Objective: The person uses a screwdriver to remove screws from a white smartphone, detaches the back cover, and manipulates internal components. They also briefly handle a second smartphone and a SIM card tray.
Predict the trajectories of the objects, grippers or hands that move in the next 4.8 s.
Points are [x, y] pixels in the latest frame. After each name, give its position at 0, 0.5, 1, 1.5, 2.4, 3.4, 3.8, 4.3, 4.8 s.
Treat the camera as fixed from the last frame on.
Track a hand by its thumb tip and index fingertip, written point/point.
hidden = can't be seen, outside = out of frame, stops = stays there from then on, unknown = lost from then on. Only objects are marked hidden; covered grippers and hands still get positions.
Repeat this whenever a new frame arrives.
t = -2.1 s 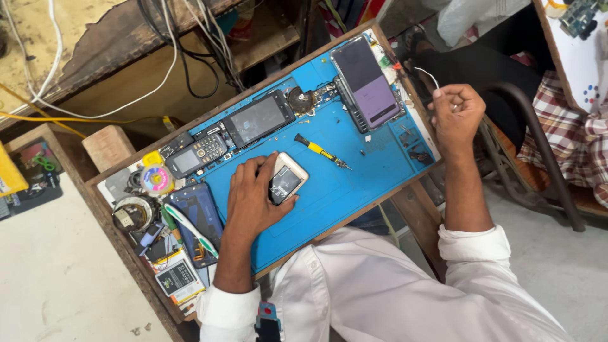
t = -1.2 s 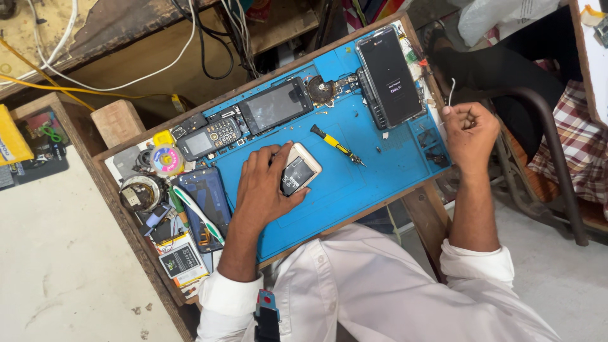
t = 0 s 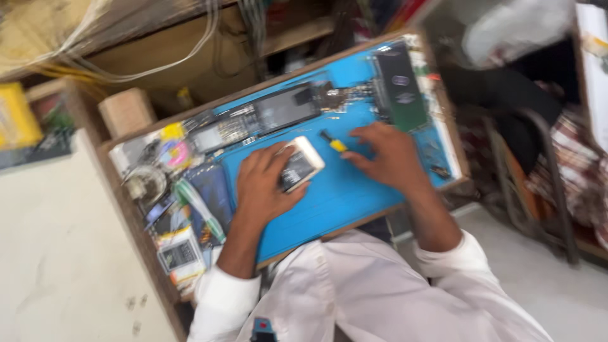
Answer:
left hand: [304, 186]/[294, 148] [309, 192]/[302, 156] [310, 195]/[304, 157] [311, 196]/[305, 157] [312, 198]/[307, 158] [310, 199]/[304, 155] [307, 201]/[298, 154] [303, 200]/[296, 154] [301, 199]/[294, 154]
right hand: [345, 159]/[351, 135] [342, 157]/[339, 138] [342, 157]/[338, 136] [341, 157]/[337, 136] [341, 156]/[338, 136] [339, 157]/[337, 137] [333, 153]/[333, 135] [334, 151]/[332, 131] [325, 157]/[329, 138]

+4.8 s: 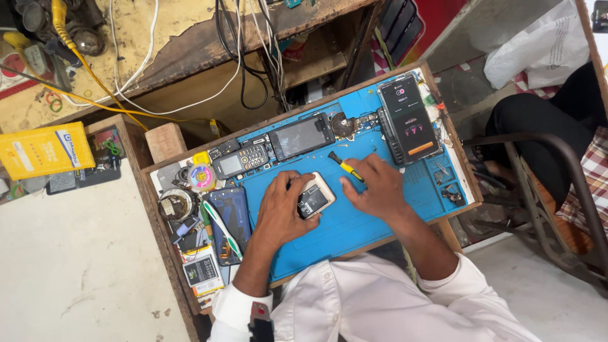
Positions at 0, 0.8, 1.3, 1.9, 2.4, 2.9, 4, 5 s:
white-gold smartphone body with exposed battery: [311, 199] [310, 208] [306, 203] [284, 196] [283, 194] [262, 200] [270, 204] [245, 200]
gold-framed phone display panel: hidden hidden hidden [321, 197] [325, 197] [310, 200] [277, 207] [241, 200]
left hand: [316, 218]/[311, 175] [317, 232]/[315, 180] [307, 233]/[299, 180] [293, 222]/[272, 174] [288, 220]/[271, 169] [264, 228]/[248, 170] [273, 237]/[258, 182] [247, 227]/[224, 171]
right hand: [341, 180]/[344, 162] [323, 227]/[317, 180] [326, 218]/[323, 169] [332, 220]/[349, 167] [341, 225]/[357, 176] [321, 229]/[334, 184] [286, 235]/[282, 193] [285, 236]/[275, 183]

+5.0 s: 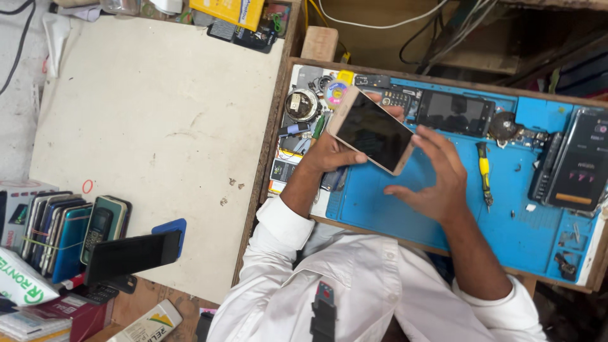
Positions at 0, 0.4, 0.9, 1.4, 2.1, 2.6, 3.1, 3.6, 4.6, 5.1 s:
white-gold smartphone body with exposed battery: [371, 133] [397, 131] [401, 133] [410, 133] [411, 176] [418, 172] stops
gold-framed phone display panel: [372, 131] [396, 130] [398, 131] [409, 131] hidden hidden hidden hidden hidden hidden
left hand: [367, 160]/[379, 93] [377, 137]/[373, 94] [371, 125]/[371, 94] [373, 123]/[378, 99] [384, 186]/[399, 163] [399, 153]/[403, 140] [391, 140]/[390, 139] [302, 77]/[297, 73] [300, 151]/[291, 137] [272, 149]/[275, 141]
right hand: [383, 190]/[416, 137] [409, 168]/[437, 139] [406, 173]/[428, 147] [437, 148]/[457, 119] [436, 204]/[446, 195] [467, 188]/[476, 186] [466, 189]/[474, 187] [467, 190]/[476, 191] [475, 188]/[482, 185] [473, 187]/[479, 185]

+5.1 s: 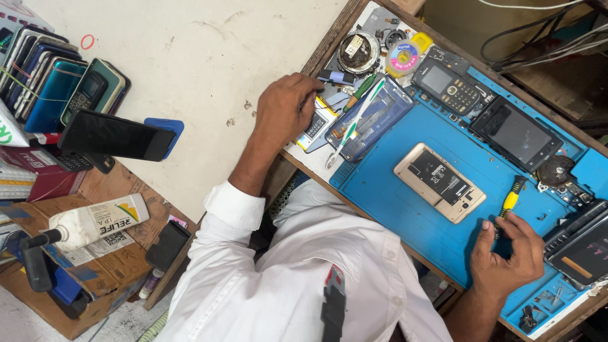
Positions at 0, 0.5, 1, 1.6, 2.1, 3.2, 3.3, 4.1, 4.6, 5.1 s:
small lavender and black tool: [336, 77] [338, 76] [333, 84] [330, 90] [328, 83] [334, 68] [340, 73] [333, 77] stops
left hand: [312, 95]/[320, 87] [331, 88]/[332, 69] [327, 96]/[322, 83] [332, 101]/[318, 98] [332, 91]/[316, 91] [363, 69]/[357, 54] [377, 81]/[372, 66] [371, 236]/[408, 224] [458, 233]/[466, 228] [458, 222]/[492, 192]
right hand: [490, 223]/[496, 224] [488, 224]/[496, 224] [489, 223]/[497, 224] [489, 223]/[498, 224] [488, 222]/[496, 223] [564, 254]/[579, 259] outside outside outside outside

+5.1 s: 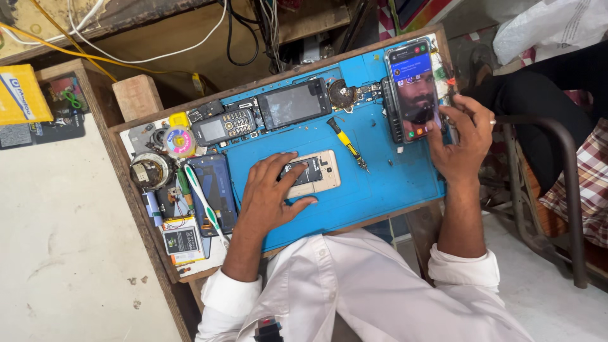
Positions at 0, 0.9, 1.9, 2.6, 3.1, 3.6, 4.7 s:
large blue smartphone in clear case: [414, 92] [413, 92] [421, 91] [487, 72] [492, 55] [426, 91] [422, 103]
left hand: [315, 201]/[303, 166] [311, 199]/[300, 169] [310, 211]/[301, 180] [311, 214]/[303, 179] [306, 207]/[296, 176] [307, 209]/[300, 176] [307, 200]/[295, 171]
right hand: [426, 120]/[443, 108] [396, 141]/[436, 99] [423, 140]/[445, 93] [515, 108]/[473, 76] [506, 128]/[472, 64] [410, 130]/[445, 109] [398, 138]/[414, 123]

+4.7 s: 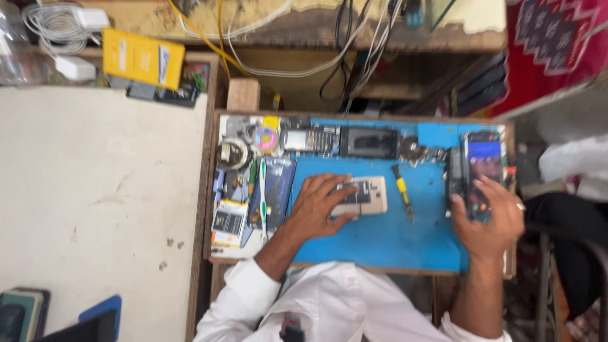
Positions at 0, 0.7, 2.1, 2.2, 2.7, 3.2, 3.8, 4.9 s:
white-gold smartphone body with exposed battery: [352, 196] [353, 198] [352, 206] [352, 203] [359, 198] [356, 194] [361, 201] [367, 199]
gold-framed phone display panel: hidden hidden hidden [352, 212] [360, 206] [357, 208] [357, 208] [376, 213]
yellow and black screwdriver: [403, 190] [409, 191] [398, 218] [403, 219] [414, 211] [423, 200] [386, 186] hidden
left hand: [354, 219]/[354, 189] [356, 223]/[357, 184] [328, 222]/[329, 196] [329, 216]/[329, 194] [331, 191]/[334, 195] [330, 208]/[326, 177] [340, 216]/[338, 182] [343, 233]/[344, 199]
right hand: [457, 195]/[477, 187] [406, 198]/[414, 184] [378, 229]/[383, 196] [379, 226]/[386, 191] [387, 220]/[392, 190] [404, 199]/[409, 180] [373, 189]/[403, 172] [382, 245]/[351, 223]

